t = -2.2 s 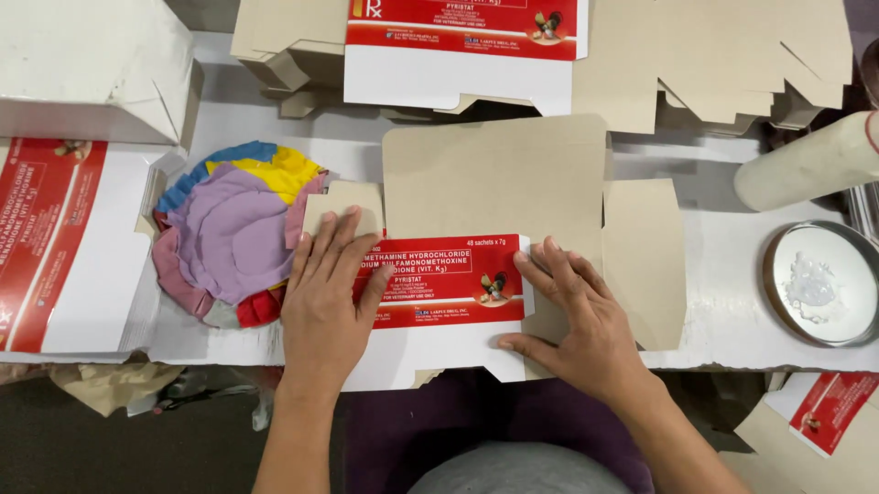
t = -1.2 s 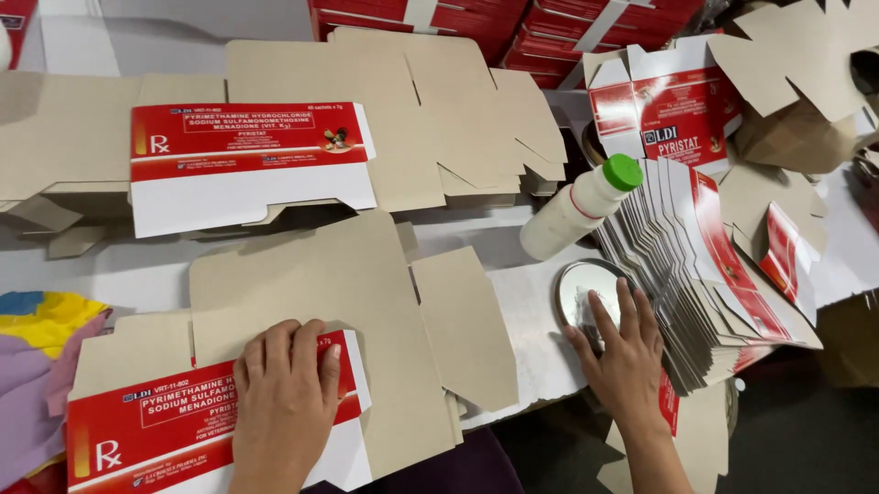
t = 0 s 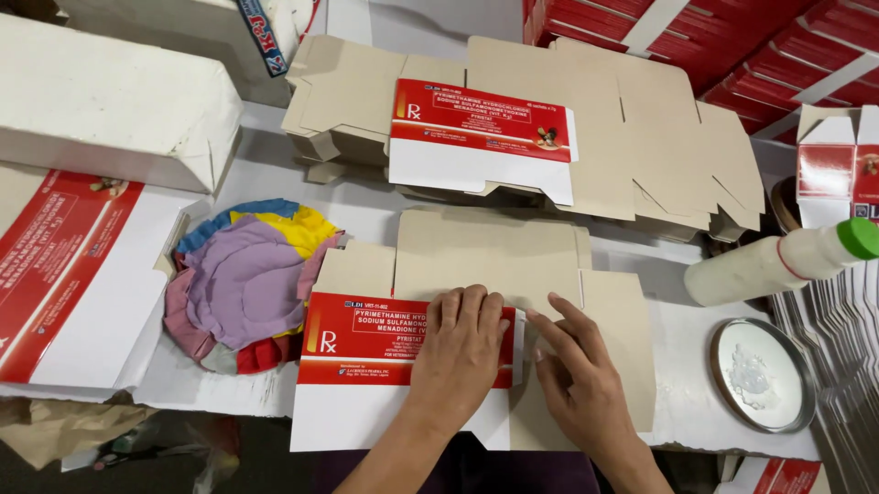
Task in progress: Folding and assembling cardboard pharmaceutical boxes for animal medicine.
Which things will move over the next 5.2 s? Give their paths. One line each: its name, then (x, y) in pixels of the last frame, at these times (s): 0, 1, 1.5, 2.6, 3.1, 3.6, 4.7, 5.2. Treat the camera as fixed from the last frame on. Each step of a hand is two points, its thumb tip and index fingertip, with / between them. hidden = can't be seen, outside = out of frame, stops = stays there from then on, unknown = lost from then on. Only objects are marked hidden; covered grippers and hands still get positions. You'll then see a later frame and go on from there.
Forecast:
red and white medicine carton: (474, 329) (477, 327) (480, 329) (477, 328) (482, 328) (479, 330) (481, 325) (452, 324)
right hand: (542, 354)/(530, 316) (544, 419)/(519, 390) (545, 356)/(530, 316) (542, 409)/(517, 372) (547, 412)/(536, 369) (538, 366)/(558, 296) (662, 367)/(722, 319) (522, 346)/(543, 289)

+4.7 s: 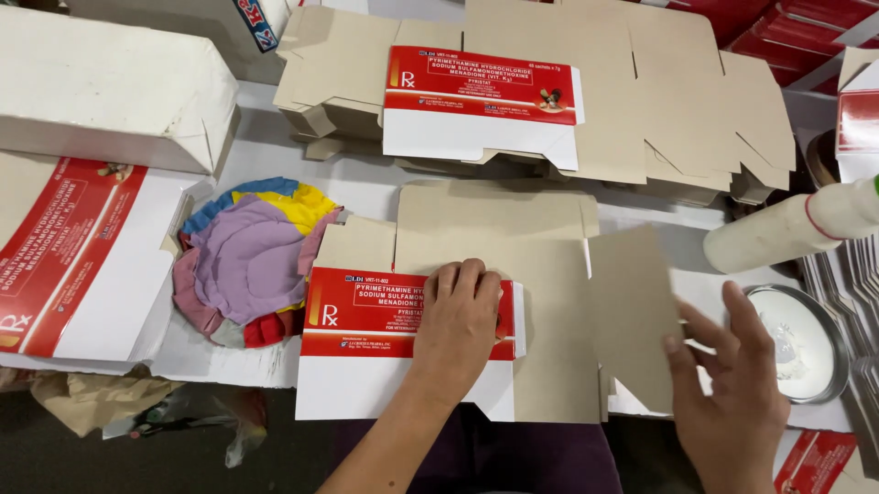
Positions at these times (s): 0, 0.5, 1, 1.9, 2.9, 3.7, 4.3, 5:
red and white medicine carton: (483, 302) (456, 303) (458, 299) (459, 319) (447, 304) (442, 306) (437, 325) (451, 290)
multicolored round cloth pad: (254, 261) (254, 261) (254, 261) (238, 270) (441, 338) (447, 347) (449, 398) (231, 263)
left hand: (496, 298)/(494, 277) (494, 296)/(494, 278) (509, 296)/(493, 271) (300, 261)/(270, 230) (504, 353)/(486, 308) (512, 371)/(502, 329) (495, 420)/(483, 366) (404, 298)/(384, 258)
right hand: (671, 339)/(735, 287) (527, 322)/(547, 264) (483, 376)/(549, 261) (524, 336)/(549, 277) (529, 341)/(559, 282) (534, 343)/(553, 280) (531, 331)/(550, 275) (485, 366)/(558, 256)

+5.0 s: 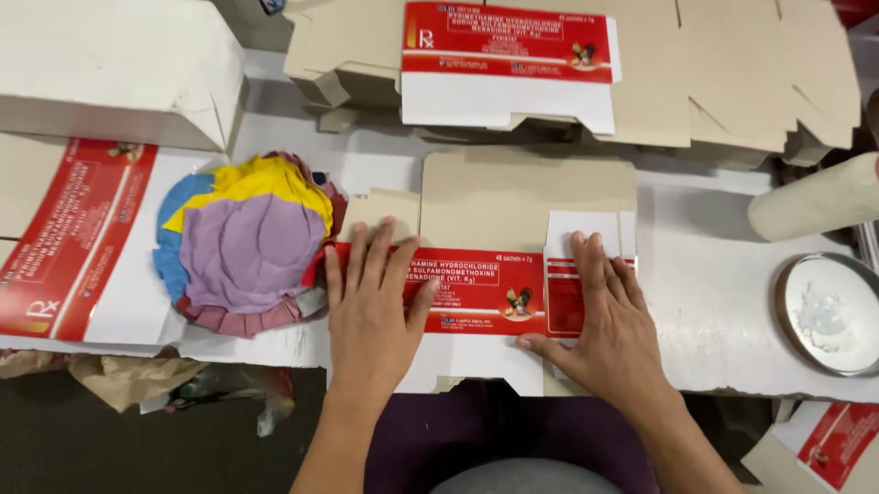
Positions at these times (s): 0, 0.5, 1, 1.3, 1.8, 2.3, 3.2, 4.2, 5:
red and white medicine carton: (483, 274) (480, 283) (450, 333) hidden hidden hidden hidden hidden hidden
red and white medicine carton: (604, 58) (604, 58) (610, 172) (503, 284) (516, 282) (515, 281) (478, 288) (506, 287) (509, 286)
left hand: (432, 281)/(411, 240) (448, 298)/(417, 243) (320, 292)/(289, 232) (392, 280)/(389, 246) (440, 293)/(413, 262) (449, 305)/(414, 263) (509, 286)/(493, 262) (529, 283)/(513, 264) (529, 280)/(515, 264)
right hand: (516, 349)/(597, 235) (539, 272)/(589, 160) (612, 252)/(585, 200) (510, 390)/(514, 333) (527, 365)/(567, 263) (527, 378)/(567, 271) (769, 346)/(816, 311) (536, 340)/(557, 278) (538, 408)/(558, 342)

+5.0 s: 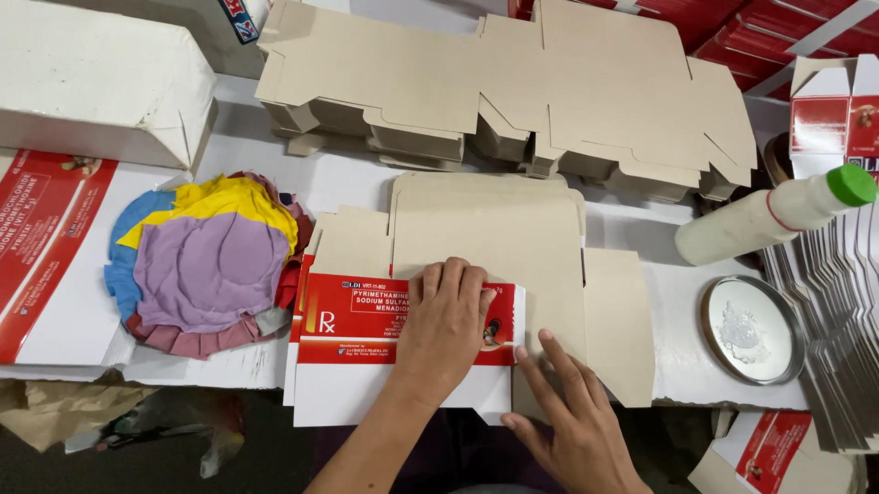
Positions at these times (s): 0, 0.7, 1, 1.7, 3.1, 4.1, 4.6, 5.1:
red and white medicine carton: (474, 302) (477, 305) (477, 304) (454, 299) (454, 298) (452, 294) (452, 309) (457, 313)
multicolored round cloth pad: (206, 266) (206, 266) (206, 266) (206, 266) (206, 266) (206, 266) (206, 266) (345, 300)
left hand: (494, 294)/(481, 279) (494, 294)/(481, 278) (493, 294)/(482, 279) (487, 291)/(480, 278) (502, 305)/(478, 285) (502, 308)/(477, 284) (449, 293)/(447, 271) (378, 286)/(370, 236)
right hand: (503, 420)/(521, 354) (517, 397)/(536, 334) (508, 354)/(522, 290) (626, 371)/(660, 294) (484, 408)/(547, 277) (484, 412)/(547, 277) (528, 336)/(551, 274) (524, 342)/(551, 281)

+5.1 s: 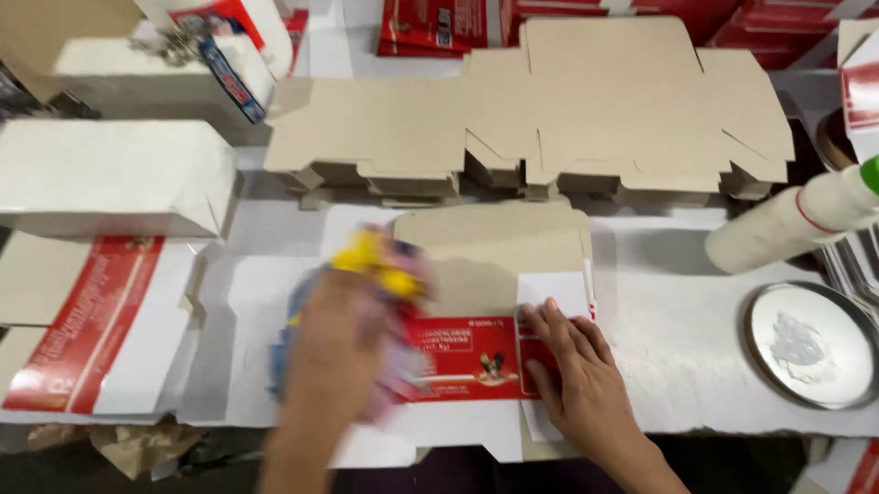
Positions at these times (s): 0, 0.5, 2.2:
red and white medicine carton: (460, 336) (451, 330) (429, 352)
multicolored round cloth pad: (354, 329) (459, 371) (224, 282)
left hand: (379, 315)/(368, 269) (505, 366)/(501, 323) unknown
right hand: (533, 361)/(549, 298) (543, 361)/(552, 304) (526, 347)/(570, 263)

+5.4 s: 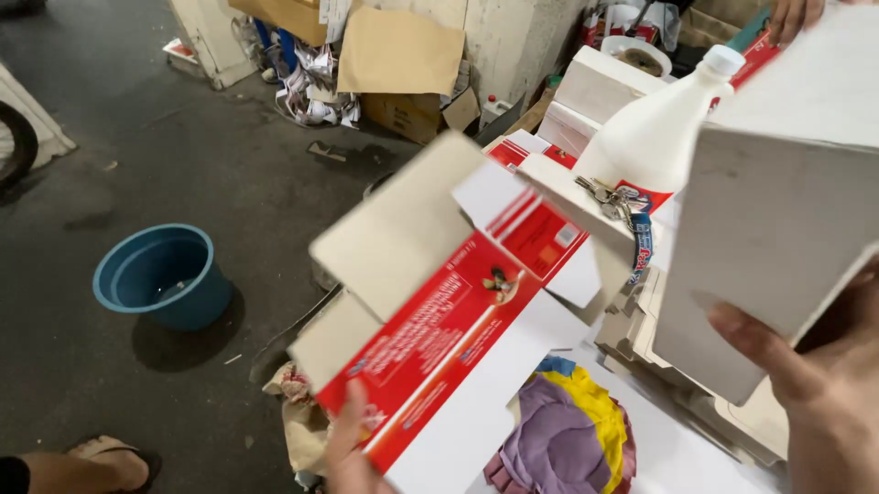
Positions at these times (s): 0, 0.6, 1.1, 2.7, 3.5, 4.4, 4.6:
red and white medicine carton: hidden (428, 344) (415, 366) stops
long white box: (783, 226) (489, 247) (479, 261) hidden hidden (725, 397) (725, 397)
right hand: (703, 311)/(785, 232) (479, 283)/(517, 163) (485, 281)/(539, 173) outside outside outside outside

